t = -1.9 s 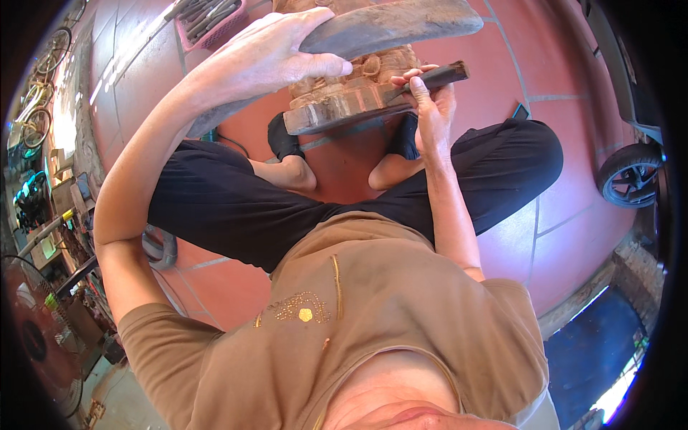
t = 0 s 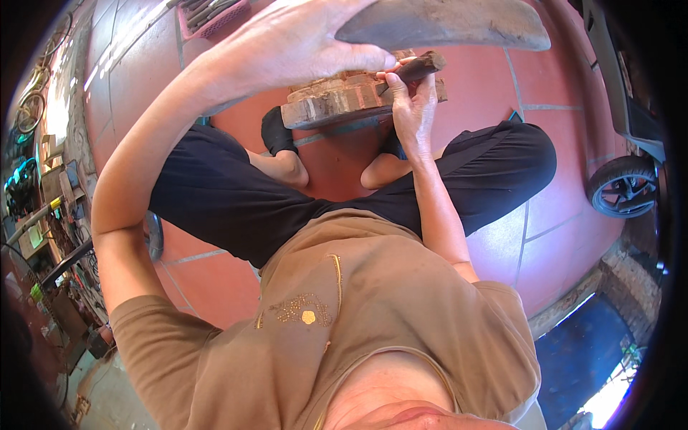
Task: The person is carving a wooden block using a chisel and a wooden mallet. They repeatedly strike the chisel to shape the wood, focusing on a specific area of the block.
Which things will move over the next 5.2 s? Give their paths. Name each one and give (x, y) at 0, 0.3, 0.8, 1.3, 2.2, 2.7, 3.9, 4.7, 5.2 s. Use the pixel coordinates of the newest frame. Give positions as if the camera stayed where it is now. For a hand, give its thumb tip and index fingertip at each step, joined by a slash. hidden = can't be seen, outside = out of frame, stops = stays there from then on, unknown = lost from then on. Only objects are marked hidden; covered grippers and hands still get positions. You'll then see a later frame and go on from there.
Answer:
long wooden mallet: (360, 26) (361, 41) (382, 28) (357, 6) (309, 7) (308, 15) (235, 111) (250, 114) (255, 111)
dark metal chisel: (412, 72) (414, 71) (416, 69) (419, 73) (425, 73) (416, 80) (296, 128) (309, 106) (406, 70)
left hand: (383, 62)/(361, 17) (380, 69)/(365, 16) (398, 69)/(377, 22) (391, 46)/(361, 9) (358, 37)/outside (342, 40)/(328, 1) (246, 113)/(250, 106) (264, 118)/(265, 111) (270, 115)/(270, 109)
right hand: (390, 73)/(401, 64) (394, 70)/(403, 61) (393, 69)/(403, 59) (405, 67)/(412, 61) (402, 75)/(411, 63) (396, 83)/(403, 70) (305, 129)/(292, 113) (323, 109)/(307, 90) (386, 69)/(398, 58)

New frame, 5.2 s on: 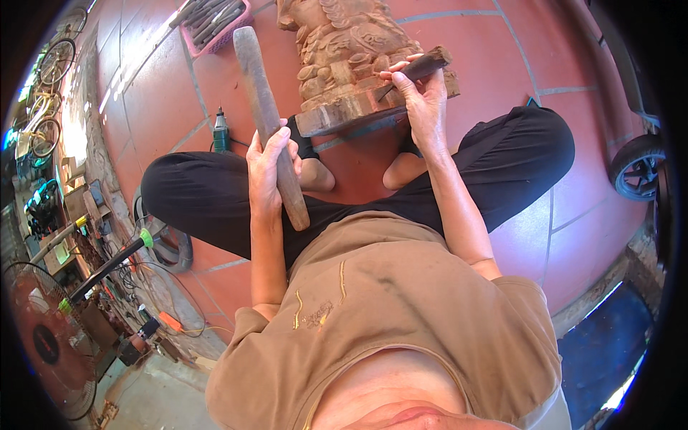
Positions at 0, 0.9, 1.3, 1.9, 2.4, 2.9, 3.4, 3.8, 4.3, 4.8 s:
long wooden mallet: (269, 127) (278, 123) (275, 78) (346, 42) (350, 18) (352, 42) (353, 52) (367, 36) (375, 24) (377, 17)
left hand: (284, 130)/(284, 123) (293, 129)/(292, 121) (300, 101)/(286, 83) (367, 67)/outside (377, 46)/outside (375, 70)/outside (368, 79)/(384, 14) (396, 72)/outside (408, 65)/outside (409, 57)/outside

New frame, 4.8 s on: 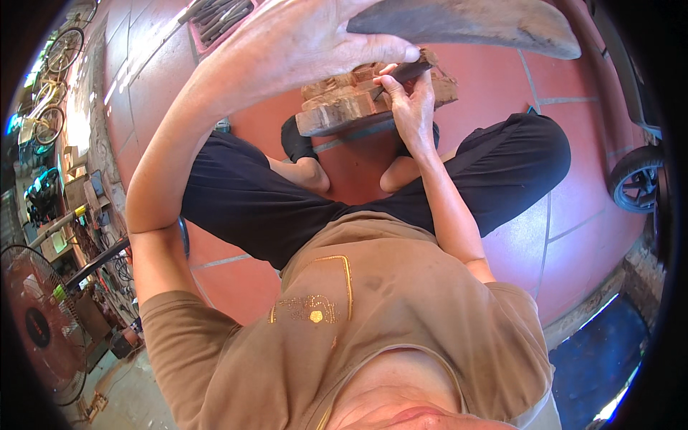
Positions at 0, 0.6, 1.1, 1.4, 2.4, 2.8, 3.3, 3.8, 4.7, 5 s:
long wooden mallet: (374, 19) (346, 44) (353, 34) (358, 32) (350, 52) (362, 31) (361, 34) (365, 43) (371, 48) (362, 68)
dark metal chisel: (403, 74) (399, 72) (414, 77) (413, 77) (414, 80) (415, 81) (415, 84) (416, 85) (412, 85) (409, 90)
left hand: (403, 58)/outside (367, 64)/(382, 3) (374, 61)/outside (389, 64)/outside (367, 75)/(388, 12) (385, 64)/outside (391, 66)/outside (395, 76)/outside (393, 80)/(414, 9) (370, 87)/(404, 34)
right hand: (383, 76)/(393, 66) (381, 77)/(390, 65) (395, 78)/(406, 67) (393, 79)/(402, 66) (395, 80)/(405, 70) (396, 83)/(406, 71) (396, 88)/(405, 76) (395, 87)/(406, 76) (390, 89)/(401, 78) (390, 89)/(400, 78)

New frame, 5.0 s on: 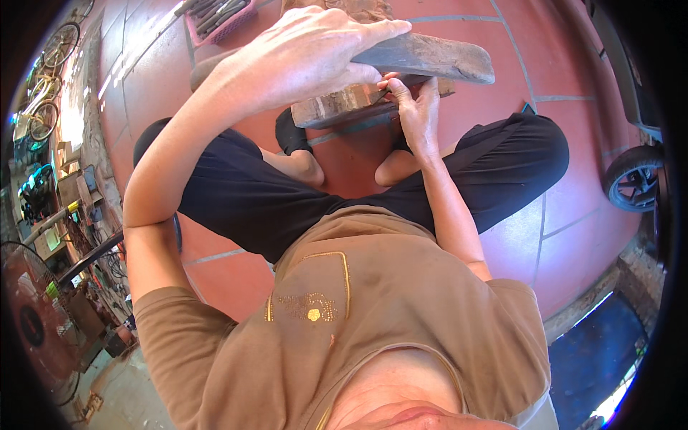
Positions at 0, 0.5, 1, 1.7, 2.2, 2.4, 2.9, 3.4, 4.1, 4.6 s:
long wooden mallet: (363, 57) (350, 22) (362, 59) (373, 43) (340, 39) (290, 55) (269, 123) (268, 129) (275, 131) (260, 132)
dark metal chisel: (409, 83) (415, 77) (409, 84) (415, 79) (414, 77) (414, 74) (315, 133) (306, 115) (304, 103) (306, 95)
left hand: (372, 76)/(407, 25) (379, 48)/outside (381, 77)/(412, 17) (396, 72)/(420, 3) (357, 64)/(354, 6) (307, 67)/(307, 49) (284, 133)/(282, 124) (285, 134)/(282, 129) (291, 139)/(285, 132) (278, 138)/(272, 128)
right hand: (390, 81)/(399, 71) (393, 80)/(404, 68) (387, 83)/(399, 72) (391, 81)/(401, 71) (393, 79)/(404, 68) (391, 79)/(404, 64) (327, 136)/(311, 118) (317, 122)/(300, 105) (319, 110)/(302, 93) (315, 100)/(304, 85)

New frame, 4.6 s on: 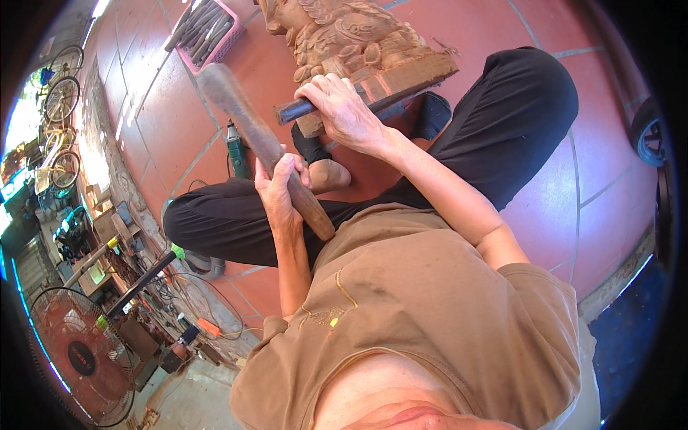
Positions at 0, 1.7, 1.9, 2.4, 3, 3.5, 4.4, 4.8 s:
long wooden mallet: (269, 153) (277, 162) (271, 163) (243, 175) (266, 164) (273, 129) outside (342, 17)
dark metal chisel: (305, 106) (308, 99) (307, 101) (309, 97) (404, 41) (397, 50) (394, 54) (387, 56)
left hand: (287, 156)/(281, 146) (299, 177)/(289, 164) (295, 173)/(287, 171) (275, 178)/(263, 165) (285, 174)/(280, 162) (293, 148)/(284, 135) (398, 35)/outside (355, 47)/(331, 11)
right hand: (316, 109)/(300, 98) (318, 104)/(306, 91) (321, 105)/(305, 94) (318, 102)/(305, 89) (386, 36)/(388, 28) (379, 48)/(381, 39) (374, 54)/(378, 47) (367, 56)/(371, 46)

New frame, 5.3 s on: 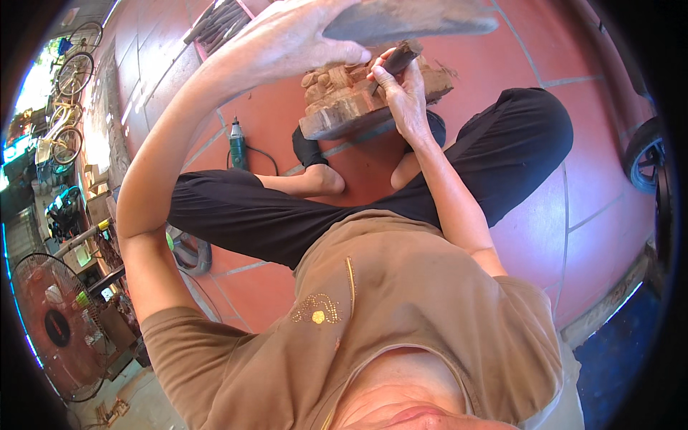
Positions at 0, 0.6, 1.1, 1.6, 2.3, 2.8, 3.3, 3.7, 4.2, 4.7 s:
long wooden mallet: (346, 28) (351, 18) (346, 50) (339, 47) (264, 134) (266, 149) (264, 150) (248, 154) (243, 154) (277, 152)
dark metal chisel: (393, 67) (408, 60) (389, 74) (389, 72) (317, 126) (314, 127) (311, 121) (314, 109) (319, 105) (327, 105)
left hand: (360, 50)/(350, 9) (368, 47)/(352, 9) (365, 78)/(358, 31) (352, 73)/(345, 30) (280, 146)/(279, 130) (283, 159)/(278, 147) (284, 165)/(276, 149) (279, 169)/(266, 150) (281, 171)/(267, 157) (302, 171)/(288, 167)
right hand: (373, 70)/(380, 57) (389, 57)/(395, 51) (372, 69)/(378, 58) (375, 70)/(382, 61) (328, 131)/(313, 116) (323, 132)/(307, 117) (325, 124)/(308, 108) (327, 114)/(312, 96) (333, 111)/(318, 93) (331, 111)/(325, 93)

